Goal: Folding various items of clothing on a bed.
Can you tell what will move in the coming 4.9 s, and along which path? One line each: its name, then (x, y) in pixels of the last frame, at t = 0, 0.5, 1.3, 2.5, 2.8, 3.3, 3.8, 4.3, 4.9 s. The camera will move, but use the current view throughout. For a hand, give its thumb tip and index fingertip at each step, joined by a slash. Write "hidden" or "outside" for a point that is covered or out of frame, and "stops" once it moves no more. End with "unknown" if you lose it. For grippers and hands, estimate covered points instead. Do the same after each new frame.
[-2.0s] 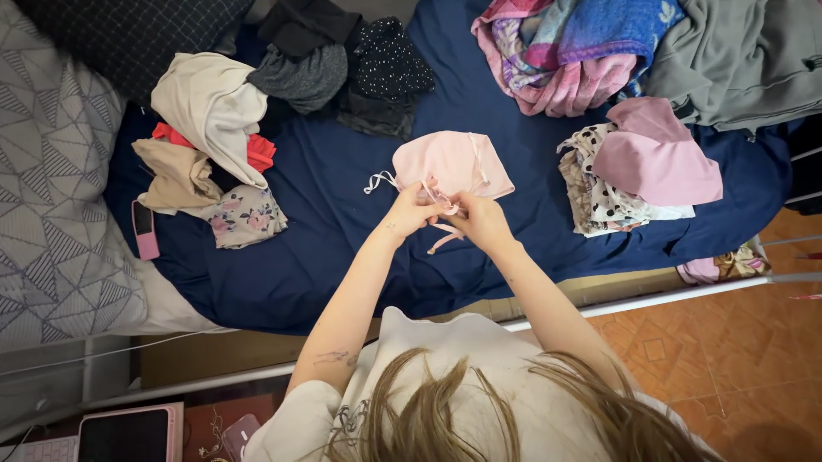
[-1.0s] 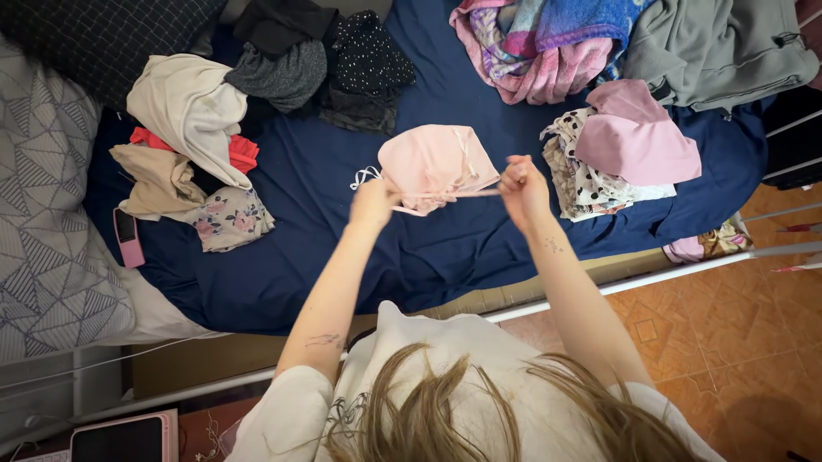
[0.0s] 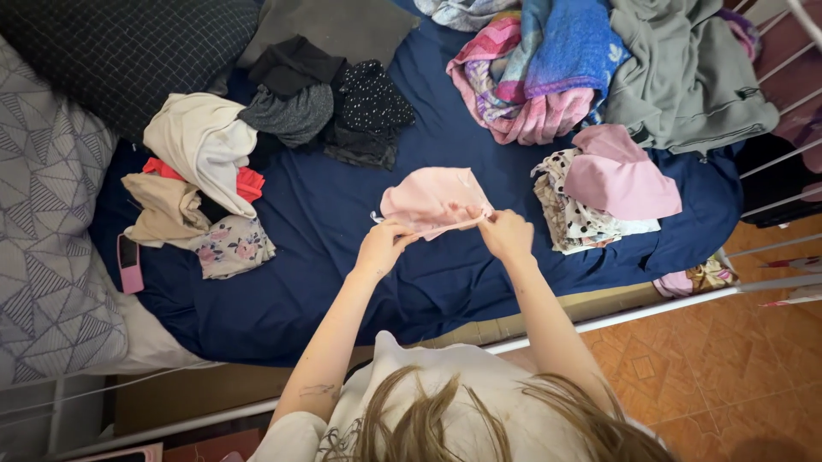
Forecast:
light pink halter top: (435, 201) (420, 208) (439, 192) (458, 197) (454, 192) (458, 188) (465, 188) (464, 193) (477, 202)
left hand: (417, 239)/(414, 236) (473, 231)/(478, 225) (527, 188)/(528, 196) (525, 195)/(535, 199) (535, 186)/(542, 181) (553, 147)/(541, 167) (567, 153)/(564, 152) (557, 148)/(556, 166) (512, 141)/(511, 143)
right hand: (469, 209)/(478, 230) (486, 202)/(473, 225) (516, 217)/(550, 186) (581, 168)/(591, 165) (585, 173)/(582, 173) (555, 161)/(560, 152) (572, 156)/(574, 157) (573, 153)/(573, 158) (546, 193)/(546, 195)

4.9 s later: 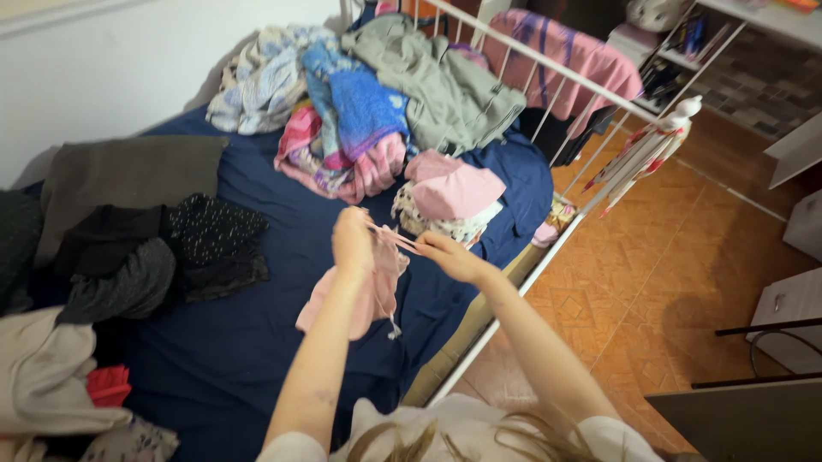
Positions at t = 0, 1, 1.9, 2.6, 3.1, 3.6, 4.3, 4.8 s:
light pink halter top: (365, 287) (406, 307) (659, 335) (665, 335) (668, 310) (596, 304) (372, 404) (198, 380)
left hand: (366, 215)/(366, 216) (417, 180)/(433, 202) (618, 294)/(611, 295) (642, 273)/(635, 286) (644, 291)/(626, 272) (542, 285)/(530, 272) (295, 378)/(285, 380) (87, 341)/(78, 345)
right hand: (417, 249)/(419, 250) (441, 273)/(434, 270) (759, 303)/(745, 304) (769, 284)/(757, 295) (740, 270)/(729, 284) (646, 246)/(638, 257) (414, 267)/(406, 284) (194, 256)/(197, 264)

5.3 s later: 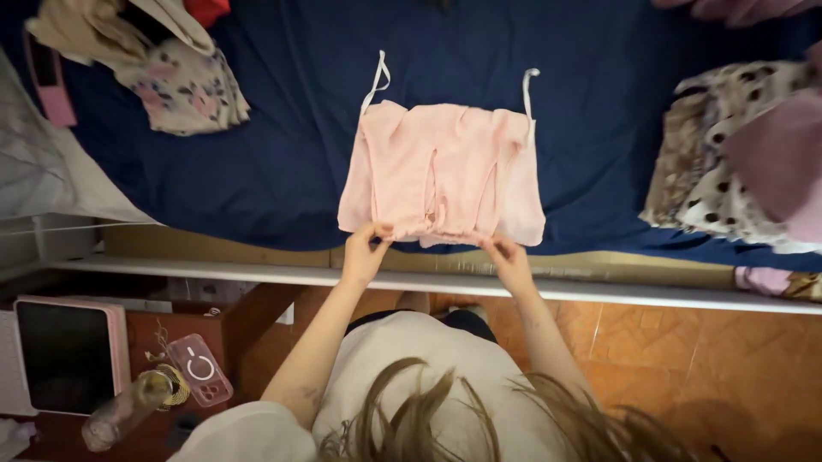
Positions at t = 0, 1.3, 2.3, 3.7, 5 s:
light pink halter top: (442, 176) (446, 173) (445, 189) outside outside
left hand: (390, 239)/(386, 235) (355, 108)/(351, 112) (377, 146)/(379, 148) outside outside
right hand: (484, 239)/(480, 242) (565, 147)/(573, 147) (540, 148)/(507, 158) outside outside

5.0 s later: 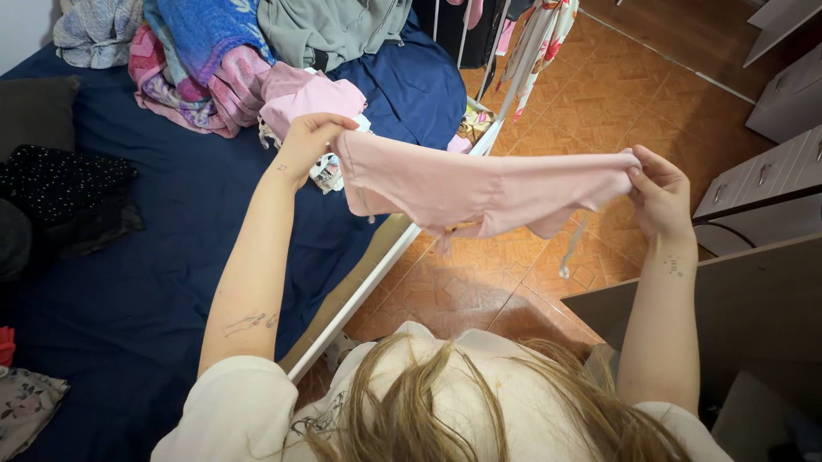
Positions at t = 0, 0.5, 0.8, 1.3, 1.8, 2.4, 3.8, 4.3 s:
light pink halter top: (478, 190) (474, 198) (472, 202) (441, 221) (413, 229) (421, 236) (304, 304) (257, 297)
left hand: (339, 130)/(356, 125) (350, 151)/(351, 143) (333, 159)/(337, 151) (365, 161)/(348, 156) (428, 183)/(431, 174) (432, 185)/(432, 176) (242, 322)/(241, 317) (190, 319)/(192, 311)
right hand: (631, 167)/(634, 146) (614, 191)/(617, 179) (635, 198)/(637, 193) (540, 179)/(536, 174) (438, 184)/(435, 180) (439, 199)/(432, 185) (348, 240)/(345, 238) (284, 224)/(286, 220)

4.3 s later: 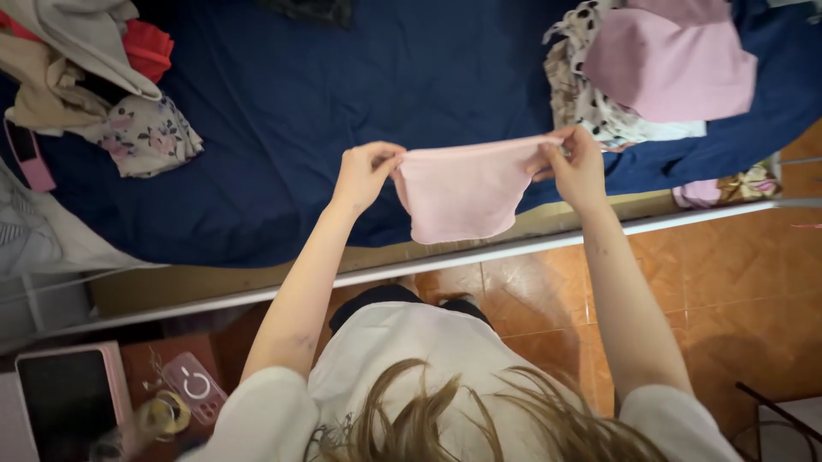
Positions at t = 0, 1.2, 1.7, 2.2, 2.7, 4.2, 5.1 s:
light pink halter top: (465, 190) (429, 87) (424, 114) (425, 117) (428, 120) (418, 117) (417, 115)
left hand: (400, 160)/(405, 153) (344, 91)/(343, 91) (372, 166)/(371, 166) (387, 143)/(379, 139) (378, 138)/(377, 140) (375, 144)/(378, 146) (372, 136)/(376, 140)
right hand: (546, 142)/(550, 139) (373, 157)/(386, 126) (460, 133)/(460, 126) (396, 173)/(403, 172) (395, 162)/(404, 159) (378, 139)/(368, 124) (378, 128)/(378, 113)

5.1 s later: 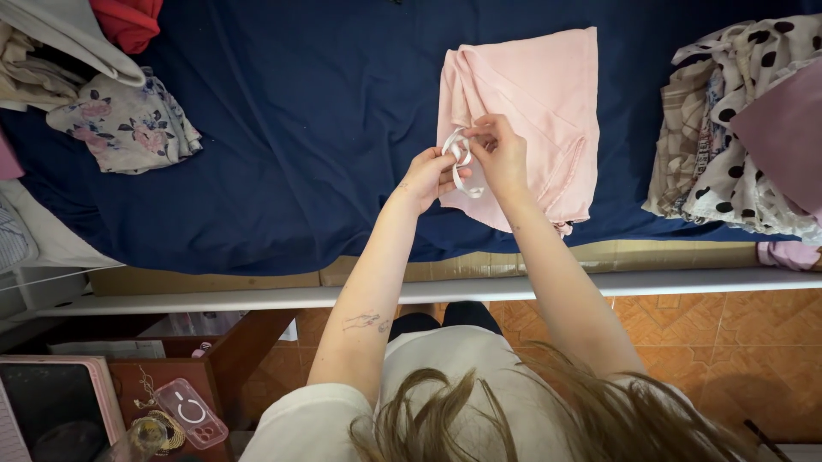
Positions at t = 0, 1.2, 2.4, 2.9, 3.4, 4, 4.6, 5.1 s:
left hand: (456, 149)/(458, 152) (447, 145)/(451, 149) (447, 166)/(448, 156) (471, 134)/(480, 102) (476, 145)/(490, 134) (470, 167)/(478, 149) (458, 119)/(458, 92) (460, 128)/(466, 106)
right hand: (470, 142)/(474, 124) (468, 142)/(464, 148) (462, 166)/(446, 146) (488, 164)/(473, 138) (465, 163)/(475, 148) (498, 134)/(494, 136) (469, 139)/(471, 124) (464, 137)/(468, 128)

